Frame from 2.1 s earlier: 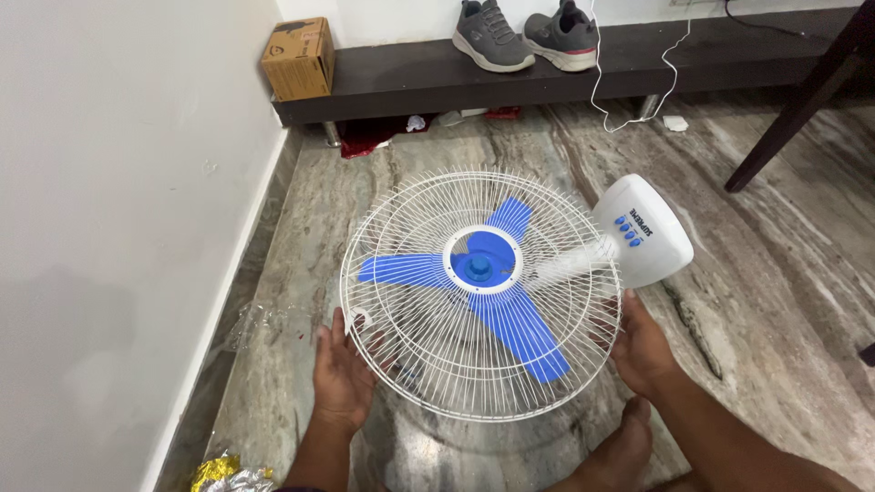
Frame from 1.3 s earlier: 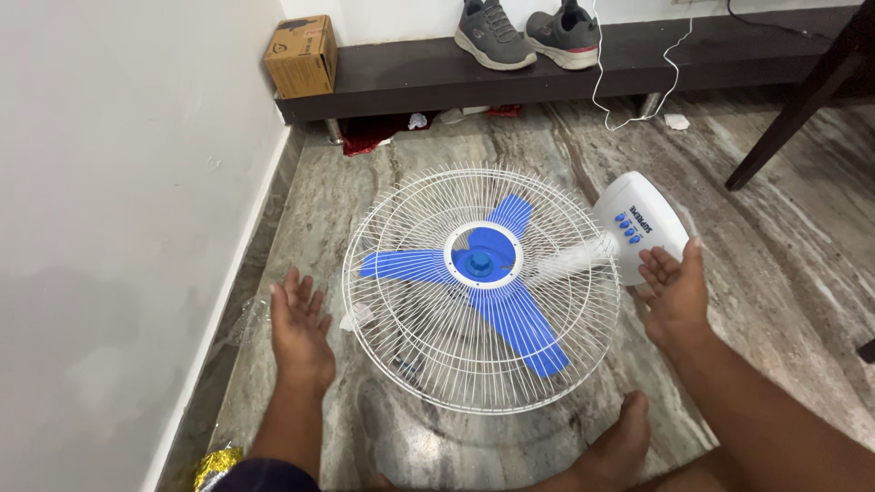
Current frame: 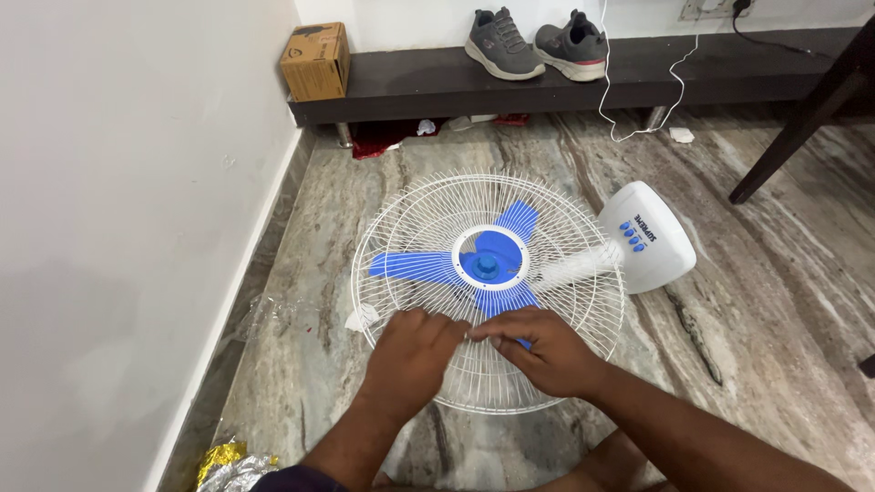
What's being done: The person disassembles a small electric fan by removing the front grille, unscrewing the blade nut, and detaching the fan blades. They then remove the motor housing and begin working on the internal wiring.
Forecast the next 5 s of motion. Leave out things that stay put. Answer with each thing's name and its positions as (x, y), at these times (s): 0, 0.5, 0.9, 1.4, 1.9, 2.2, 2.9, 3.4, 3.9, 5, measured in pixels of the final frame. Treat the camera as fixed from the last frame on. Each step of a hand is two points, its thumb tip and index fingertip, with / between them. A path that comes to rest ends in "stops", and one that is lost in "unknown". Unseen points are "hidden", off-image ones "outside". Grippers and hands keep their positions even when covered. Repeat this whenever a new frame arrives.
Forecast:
white wire front grille with open centre ring: (488, 283) (490, 283) (494, 283) (522, 253) (771, 249) (791, 334) (761, 394) stops
white wire rear grille: (485, 301) (485, 301) (488, 303) (488, 293) (490, 286) (493, 285) (483, 290) (483, 290) (470, 311) (463, 341)
blue three-blade fan rotor: (488, 272) (488, 272) (488, 272) (490, 267) (488, 269) (491, 268) (483, 271) (482, 278) (471, 295) (468, 326)
blue plastic blade nut: (488, 264) (488, 264) (488, 264) (489, 260) (487, 260) (490, 259) (483, 263) (481, 271) (470, 289) (470, 320)
white fan stand with motor: (608, 254) (608, 254) (608, 254) (607, 248) (607, 247) (610, 247) (608, 248) (610, 259) (614, 281) (606, 305)
left hand: (443, 342)/(462, 322) (337, 325)/(348, 347) (358, 328)/(383, 330) (374, 322)/(380, 328) (378, 321)/(373, 333) (378, 321)/(374, 331) (365, 330)/(358, 337) (365, 337)/(359, 337) (347, 347)/(345, 334) (429, 341)/(404, 340)
right hand: (494, 343)/(473, 335) (502, 329)/(501, 276) (492, 346)/(489, 286) (519, 322)/(523, 256) (738, 253)/(779, 233) (778, 314)/(815, 317) (731, 381)/(755, 355) (665, 281)/(711, 258) (679, 298)/(702, 292) (501, 333)/(503, 306)

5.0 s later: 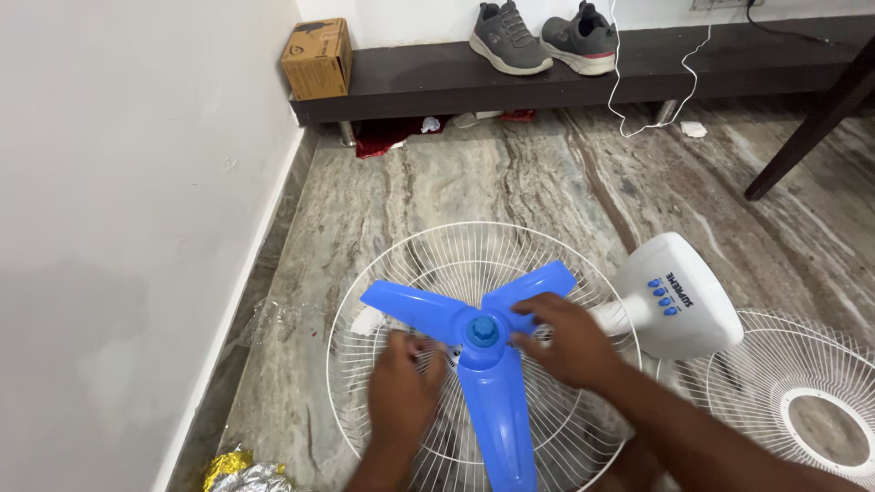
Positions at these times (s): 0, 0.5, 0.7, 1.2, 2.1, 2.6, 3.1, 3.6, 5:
blue three-blade fan rotor: (481, 335) (482, 336) (478, 336) (475, 345) (476, 350) (477, 354) (474, 347) stops
blue plastic blade nut: (483, 329) (486, 329) (483, 329) (481, 338) (479, 344) (480, 350) (477, 340) stops
left hand: (441, 350)/(416, 349) (478, 370)/(453, 362) (474, 368)/(453, 364) (438, 333)/(405, 339) (427, 335)/(396, 337) stops
right hand: (515, 343)/(517, 314) (475, 342)/(487, 322) (477, 343)/(481, 321) (479, 354)/(476, 328) (470, 358)/(487, 331) (477, 367)/(487, 340) (487, 358)/(480, 320) (473, 372)/(502, 338) (486, 374)/(497, 342)

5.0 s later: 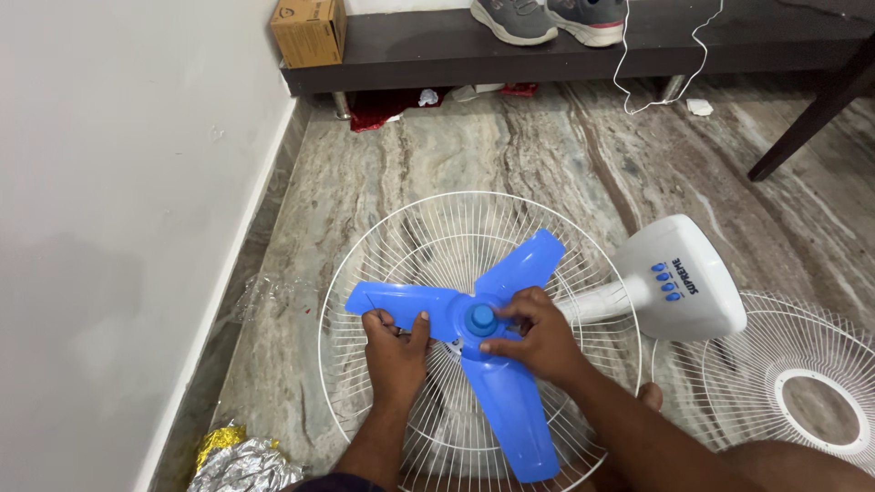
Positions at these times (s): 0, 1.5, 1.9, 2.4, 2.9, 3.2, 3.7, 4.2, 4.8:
blue plastic blade nut: (481, 318) (482, 325) (486, 322) (493, 319) (537, 318) (533, 359) (538, 372) (545, 368) (546, 369)
right hand: (484, 353)/(496, 321) (476, 341)/(472, 317) (479, 334)/(496, 314) (475, 319)/(518, 339) (538, 288)/(528, 317) (530, 325)/(515, 354) (530, 340)/(530, 366) (525, 345)/(524, 341) (487, 324)/(520, 323)

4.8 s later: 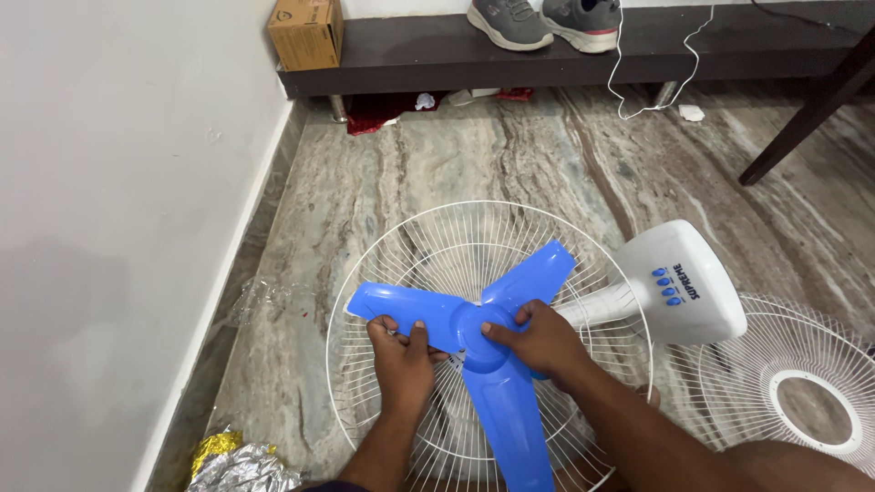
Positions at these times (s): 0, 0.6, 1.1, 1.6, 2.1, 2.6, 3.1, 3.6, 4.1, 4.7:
blue three-blade fan rotor: (485, 332) (484, 322) (484, 327) (488, 320) (489, 312) (489, 325) (498, 323) (494, 326) (500, 320) (551, 266)
blue plastic blade nut: (545, 373) (547, 374) (566, 398) hidden hidden hidden (547, 418) (542, 397) hidden hidden
small blue screwdriver: (390, 332) (384, 331) (380, 327) (370, 309) (312, 327) (311, 325) (312, 324) (316, 318) stops
left hand: (420, 321)/(400, 318) (413, 316)/(393, 316) (412, 316)/(392, 320) (405, 308)/(381, 319) (348, 337)/(347, 346) (341, 341)/(330, 343) (345, 321)/(334, 342) (344, 321)/(336, 338) (341, 322)/(335, 336) (339, 321)/(341, 331)
right hand: (486, 328)/(518, 326) (506, 322)/(520, 336) (514, 364)/(521, 380) (523, 358)/(511, 365) (520, 359)/(509, 366) (532, 361)/(521, 368) (510, 381)/(496, 370) (500, 327)/(489, 348) (508, 329)/(495, 341) (577, 303)/(566, 288)

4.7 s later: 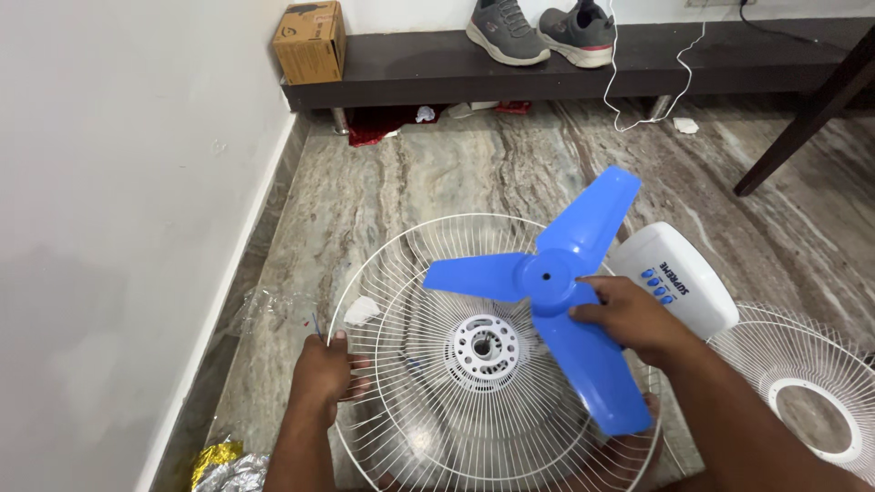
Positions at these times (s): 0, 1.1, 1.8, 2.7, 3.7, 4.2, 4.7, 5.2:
white wire rear grille: (489, 353) (363, 275) (369, 266) stops
blue three-blade fan rotor: (547, 277) (362, 215) (352, 222) (360, 215) stops
blue plastic blade nut: hidden (610, 372) (570, 347) (519, 381) (371, 259) stops
white fan stand with motor: (629, 295) (614, 309) stops
small blue screwdriver: (317, 325) (257, 365) (288, 365) (477, 382) (529, 373) (518, 390) (541, 376) (559, 365)
left hand: (339, 331)/(341, 341) (274, 352)/(286, 358) (315, 345)/(322, 346) (499, 387)/(470, 364) (410, 337)/(427, 345) (507, 407)/(494, 404) (493, 412)/(444, 327) (486, 412)/(447, 319)
right hand: (573, 313)/(562, 299) (593, 328)/(588, 340) (578, 352)/(565, 330) (533, 400)/(525, 358) (522, 387)/(518, 378) (531, 376)/(522, 383) (574, 346)/(575, 354) (541, 371)/(539, 370)

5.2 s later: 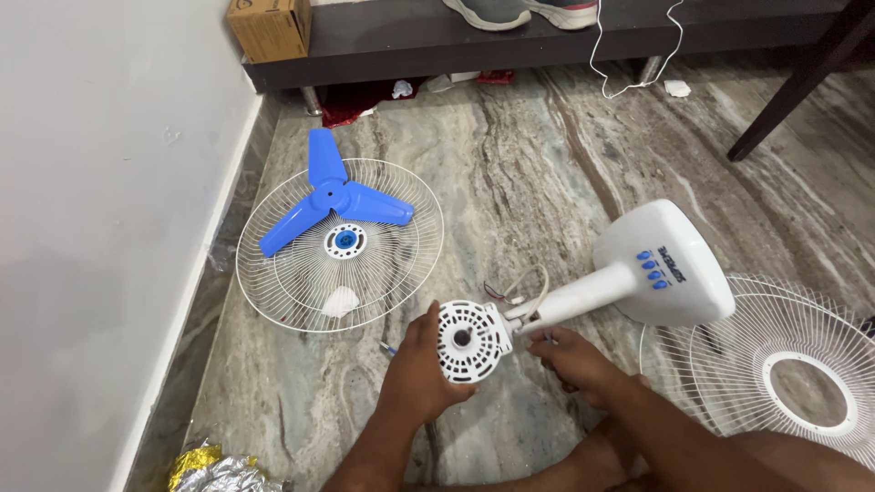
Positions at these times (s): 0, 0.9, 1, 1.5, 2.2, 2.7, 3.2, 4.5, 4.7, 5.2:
white fan stand with motor: (610, 283) (606, 281) (606, 281) (599, 281) (583, 283) (559, 280) stops
small blue screwdriver: (550, 339) hidden hidden hidden hidden hidden (474, 382) (428, 334) stops
small blue-handled scissors: (388, 351) (397, 361) (394, 362) (371, 371) (371, 371) (371, 371) (371, 371) hidden hidden hidden
left hand: (474, 393)/(430, 299) (397, 379)/(392, 347) (397, 381)/(390, 359) (436, 331)/(419, 322) (454, 370)/(450, 392) (409, 343)/(390, 353) (495, 391)/(490, 371) (425, 350)/(422, 351) stops
right hand: (531, 347)/(530, 345) (556, 330)/(550, 331) (554, 330)/(550, 332) (563, 306)/(568, 315) (567, 300)/(567, 322) (542, 330)/(529, 335) (494, 400)/(487, 403) (488, 336)/(497, 323) (505, 343)/(495, 340) (507, 336)/(490, 323)

